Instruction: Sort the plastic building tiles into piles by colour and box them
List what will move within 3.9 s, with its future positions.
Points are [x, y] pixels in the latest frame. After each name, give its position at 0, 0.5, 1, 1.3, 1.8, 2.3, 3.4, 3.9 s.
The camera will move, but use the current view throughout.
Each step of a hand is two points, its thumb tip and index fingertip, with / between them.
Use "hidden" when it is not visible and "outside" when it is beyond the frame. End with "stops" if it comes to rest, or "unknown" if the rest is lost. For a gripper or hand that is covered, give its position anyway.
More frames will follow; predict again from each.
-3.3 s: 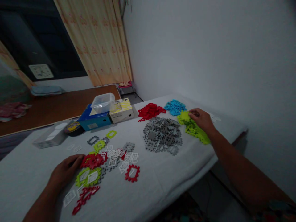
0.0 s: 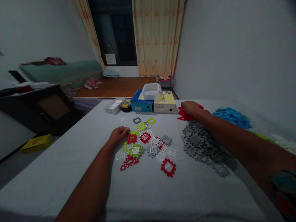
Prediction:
red toothed frame tile: [145, 138] [145, 138] [159, 125] [191, 105] hidden hidden hidden hidden
right hand: [182, 110]/[182, 108] [147, 144]/[143, 134] [159, 128]/[155, 124] [190, 108]/[190, 103] [179, 109]/[178, 107] [143, 131]/[138, 126] [291, 158]/outside outside/[280, 139]

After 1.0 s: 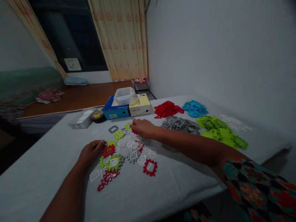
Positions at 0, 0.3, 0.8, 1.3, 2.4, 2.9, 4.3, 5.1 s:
red toothed frame tile: [136, 130] [163, 104] hidden hidden hidden hidden hidden hidden
lime green rectangular frame tile: [129, 126] [129, 126] [129, 126] [129, 126] [129, 126] [129, 126] [124, 135] [202, 115]
right hand: [137, 132]/[133, 129] [163, 107]/[163, 102] [154, 109]/[153, 107] [122, 140]/[115, 136] [232, 129]/[236, 129] [231, 119]/[223, 118] [122, 135]/[121, 133] [200, 112]/[200, 112]

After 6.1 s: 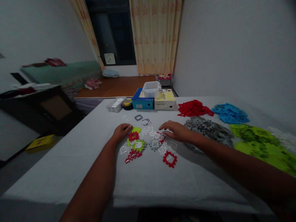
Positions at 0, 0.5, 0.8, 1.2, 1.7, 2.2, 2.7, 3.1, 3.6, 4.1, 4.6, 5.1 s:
solid lime green tile: [136, 130] [136, 130] [138, 131] [143, 127] [256, 124] hidden hidden hidden hidden hidden hidden hidden
lime green ring tile: [139, 146] [139, 146] [139, 146] [139, 146] [139, 146] [139, 146] [139, 146] [145, 134] [147, 131] [146, 135] [142, 134] [142, 135]
small red square tile: [134, 136] [134, 136] [134, 136] [134, 136] [134, 136] [134, 136] [134, 136] [134, 136] [133, 137] [131, 126] stops
left hand: [133, 127]/[133, 128] [132, 127]/[133, 129] [132, 127]/[133, 129] [132, 126]/[132, 128] [131, 126]/[131, 127] [131, 126]/[130, 127] [131, 127]/[132, 129] [132, 127]/[133, 129] [131, 141]/[135, 133] [128, 124]/[129, 121] [132, 130]/[133, 128] [128, 125]/[128, 127]
right hand: [164, 133]/[159, 131] [141, 134]/[135, 129] [143, 134]/[138, 128] [145, 128]/[143, 126] [260, 124]/[258, 122] [274, 119]/[269, 117] [142, 148]/[137, 144] [145, 138]/[138, 125] [146, 135]/[142, 127] [146, 139]/[139, 131] [141, 137]/[136, 131] [138, 140]/[136, 133]

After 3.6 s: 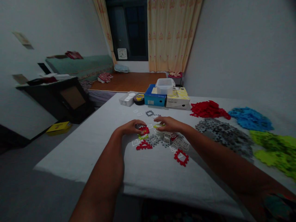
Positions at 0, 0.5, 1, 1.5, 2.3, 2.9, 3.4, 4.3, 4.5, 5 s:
lime green ring tile: [158, 126] [157, 130] [153, 129] [153, 130] [158, 128] stops
small red square tile: [144, 131] [142, 120] [140, 120] stops
small white plastic tile: hidden hidden hidden hidden hidden [159, 124] [185, 124] outside hidden hidden
left hand: [143, 134]/[147, 127] [140, 118]/[140, 115] [144, 124]/[144, 122] [140, 119]/[139, 121] [134, 118]/[136, 117] [135, 118]/[137, 118] [135, 118]/[136, 118] [133, 117]/[132, 118] [135, 118]/[135, 118] [136, 119]/[136, 119]
right hand: [158, 130]/[153, 121] [157, 134]/[150, 126] [152, 131]/[148, 125] [149, 134]/[147, 127] [156, 117]/[154, 116] [157, 129]/[156, 124] [178, 126]/[177, 126] outside [294, 141]/[285, 138] [183, 147]/[183, 142]

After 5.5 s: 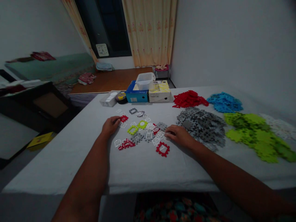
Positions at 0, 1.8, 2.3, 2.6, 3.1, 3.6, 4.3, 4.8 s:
grey square frame tile: [133, 110] [133, 112] [148, 120] stops
white plastic frame tile: hidden hidden hidden hidden hidden [168, 134] outside hidden
left hand: [120, 120]/[121, 118] [131, 110]/[131, 110] [142, 108]/[143, 110] [152, 108]/[150, 108] [126, 111]/[128, 113] [119, 116]/[120, 118] [119, 117]/[120, 117] unknown

